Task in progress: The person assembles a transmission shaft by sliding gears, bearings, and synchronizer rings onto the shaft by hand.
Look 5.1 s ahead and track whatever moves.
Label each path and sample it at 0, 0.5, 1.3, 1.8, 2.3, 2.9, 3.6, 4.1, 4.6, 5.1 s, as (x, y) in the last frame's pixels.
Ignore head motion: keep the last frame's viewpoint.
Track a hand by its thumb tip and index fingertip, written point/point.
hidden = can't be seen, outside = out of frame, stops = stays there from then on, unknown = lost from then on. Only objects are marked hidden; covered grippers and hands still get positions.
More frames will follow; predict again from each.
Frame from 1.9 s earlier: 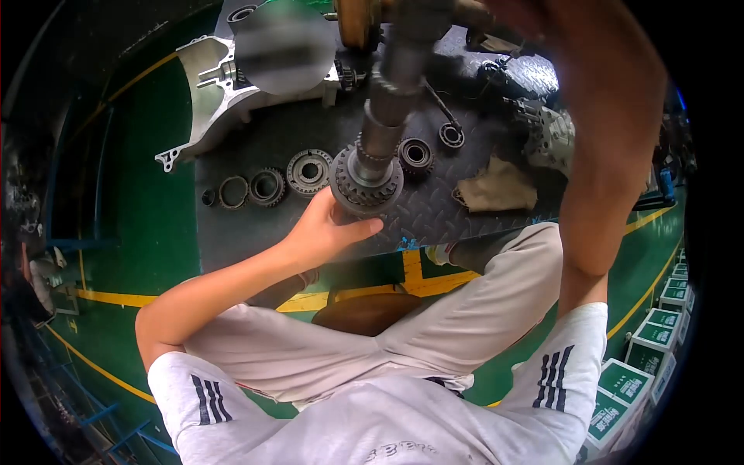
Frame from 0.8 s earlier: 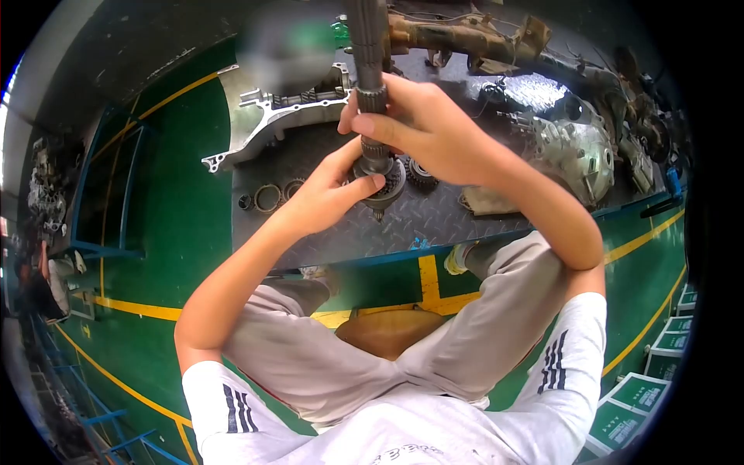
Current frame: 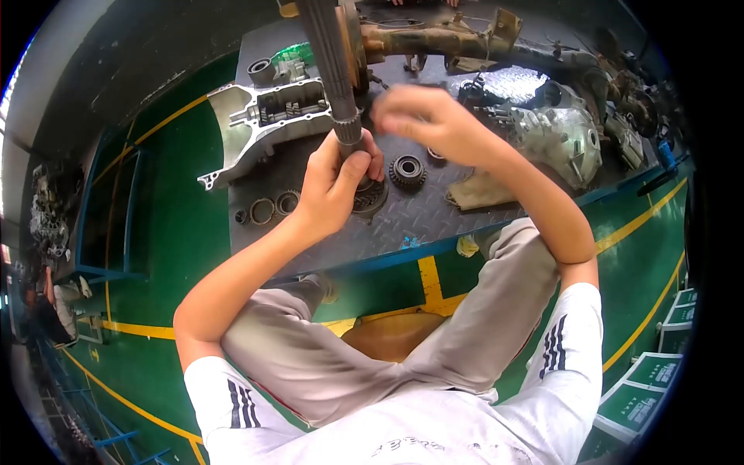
long splined transmission shaft: (348, 126) (374, 129) (352, 121) (323, 121) (332, 127) (356, 133) (351, 114) (352, 132) (359, 133) (352, 132)
dark helical gear: (408, 172) (410, 168) (404, 170) (407, 166) (393, 159) stops
silver needle roller bearing: hidden hidden hidden hidden hidden (295, 7) (354, 155) (354, 171) (359, 173) (353, 177)
silver needle roller bearing: hidden hidden hidden (416, 168) (416, 147) outside (387, 101) (366, 63) outside (347, 157)
left hand: (369, 155)/(374, 150) (386, 151)/(387, 148) (363, 145)/(372, 140) (338, 141)/(352, 139) (343, 144)/(357, 141) (366, 155)/(372, 149) (343, 158)/(356, 113) (370, 179)/(374, 148) (377, 179)/(381, 152) (365, 184)/(368, 138)
right hand: (387, 144)/(375, 131) (415, 189)/(412, 173) (413, 190)/(409, 174) (424, 183)/(420, 171) (414, 157)/(415, 144) (320, 4)/outside (363, 128)/(379, 103) (360, 85)/(360, 75) (320, 22)/outside (359, 160)/(337, 121)

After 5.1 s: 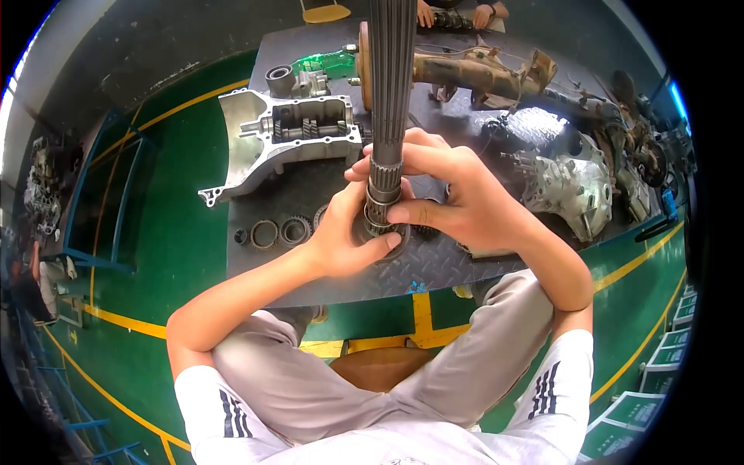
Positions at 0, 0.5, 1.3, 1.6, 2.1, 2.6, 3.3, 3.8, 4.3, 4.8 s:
long splined transmission shaft: (385, 177) (399, 182) (403, 181) (396, 173) (399, 173) (390, 169) (382, 176) (386, 169) (399, 158) (399, 161)
silver needle roller bearing: (379, 228) (385, 228) (378, 231) (380, 227) (386, 219) (384, 210) hidden hidden hidden hidden
silver needle roller bearing: (380, 210) (389, 213) (387, 213) (388, 208) (389, 205) (385, 198) (367, 116) (322, 171) (311, 184) (311, 184)
left hand: (391, 238)/(402, 186) (398, 243)/(406, 211) (397, 245)/(405, 215) (402, 241)/(402, 213) (399, 236)/(403, 204) (410, 214)/(401, 167) (388, 105)/(407, 87) outside (325, 181)/(315, 173) (318, 191)/(315, 178)
right hand: (392, 215)/(374, 167) (403, 223)/(386, 184) (402, 236)/(381, 170) (401, 251)/(371, 148) (403, 203)/(385, 164) (422, 209)/(380, 155) (375, 230)/(372, 191) (380, 229)/(367, 200) (385, 221)/(372, 189) (385, 227)/(379, 189)

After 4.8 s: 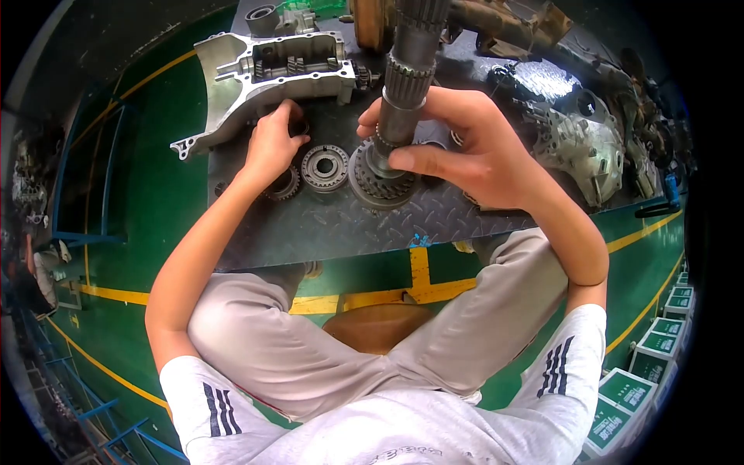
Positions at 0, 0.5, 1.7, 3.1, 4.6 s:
long splined transmission shaft: (407, 84) (385, 113) (359, 86) (393, 60) (422, 88)
dark helical gear: (432, 155) (432, 155) (430, 162) (382, 89) (398, 172)
left hand: (306, 134)/(302, 119) (318, 91)/(359, 69) (381, 129)/(389, 88) (398, 169)/(375, 66) (364, 222)/(394, 119)
right hand: (390, 166)/(381, 120) (394, 169)/(374, 108) (440, 183)/(416, 142) (413, 142)/(363, 10) (412, 106)/(399, 75)

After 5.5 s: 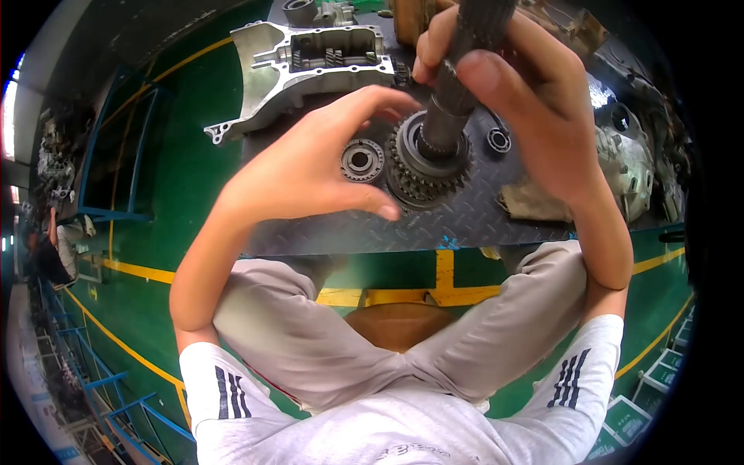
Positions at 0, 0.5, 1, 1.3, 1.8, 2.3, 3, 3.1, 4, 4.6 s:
long splined transmission shaft: (455, 91) (454, 92) (452, 92) (447, 98) (427, 100) (439, 69) (453, 90) (454, 88) (454, 75) (437, 90)
dark helical gear: (429, 155) (429, 155) (429, 155) (429, 155) (449, 29) hidden hidden hidden (475, 154) (475, 154)
left hand: (393, 211)/(414, 105) (255, 205)/(252, 171) (253, 194)/(248, 175) (396, 227)/(374, 88) (497, 96)/outside unknown
right hand: (479, 62)/(446, 40) (464, 96)/(424, 53) (465, 100)/(422, 58) (458, 105)/(420, 51) (569, 47)/(400, 8) (427, 93)/(407, 81) (436, 113)/(419, 88) (437, 111)/(420, 88) (431, 97)/(414, 85) (414, 120)/(413, 89)

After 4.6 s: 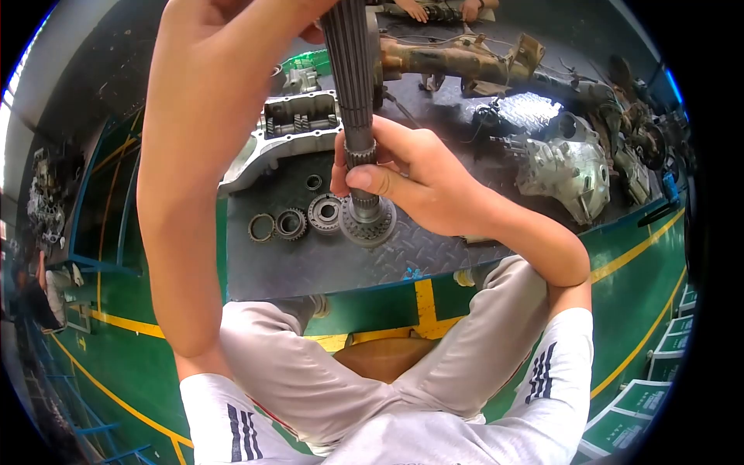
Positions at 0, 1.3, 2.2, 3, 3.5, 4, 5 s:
long splined transmission shaft: (360, 155) (381, 128) (350, 161) (367, 167) (367, 162) (368, 171) (370, 157)
steel gear with cone hub: (291, 223) (289, 224) (266, 23) (369, 205) stops
left hand: outside (286, 240)/(287, 194) (166, 3)/outside (367, 243)/(359, 161) (358, 243)/(356, 165) (281, 179)/(292, 166) (222, 161)/(290, 174)
right hand: (344, 179)/(347, 155) (373, 134)/(356, 112) (354, 189)/(339, 140) (386, 138)/(343, 107) (375, 156)/(349, 118) (370, 181)/(351, 126) (379, 163)/(353, 66)

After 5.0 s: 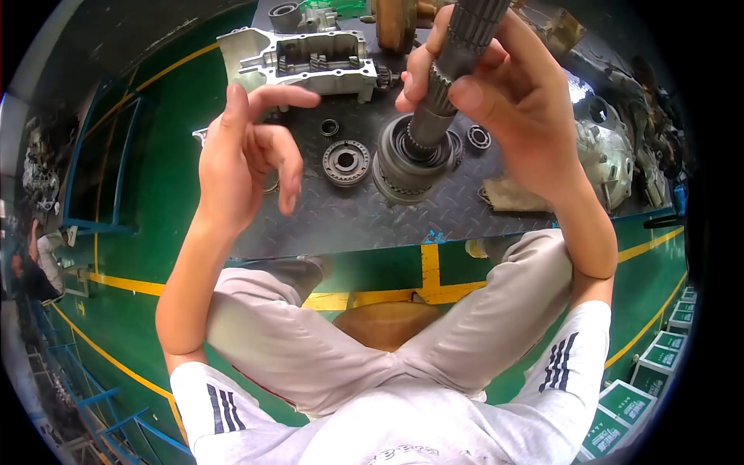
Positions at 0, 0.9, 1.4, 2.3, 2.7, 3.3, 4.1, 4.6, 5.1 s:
long splined transmission shaft: (445, 88) (444, 64) (411, 101) (444, 61) (487, 84) (476, 86) (499, 93) (483, 94) (490, 99)
brass synchronizer ring: (266, 178) (282, 124) hidden (421, 127) (448, 144) (446, 146) (437, 147) stops
left hand: (226, 86)/(315, 108) (281, 159)/(280, 89) unknown
right hand: (468, 94)/outside (430, 72)/(417, 29) (395, 142)/(383, 52) outside (469, 12)/outside (459, 16)/outside (507, 28)/outside (468, 10)/outside (452, 16)/outside

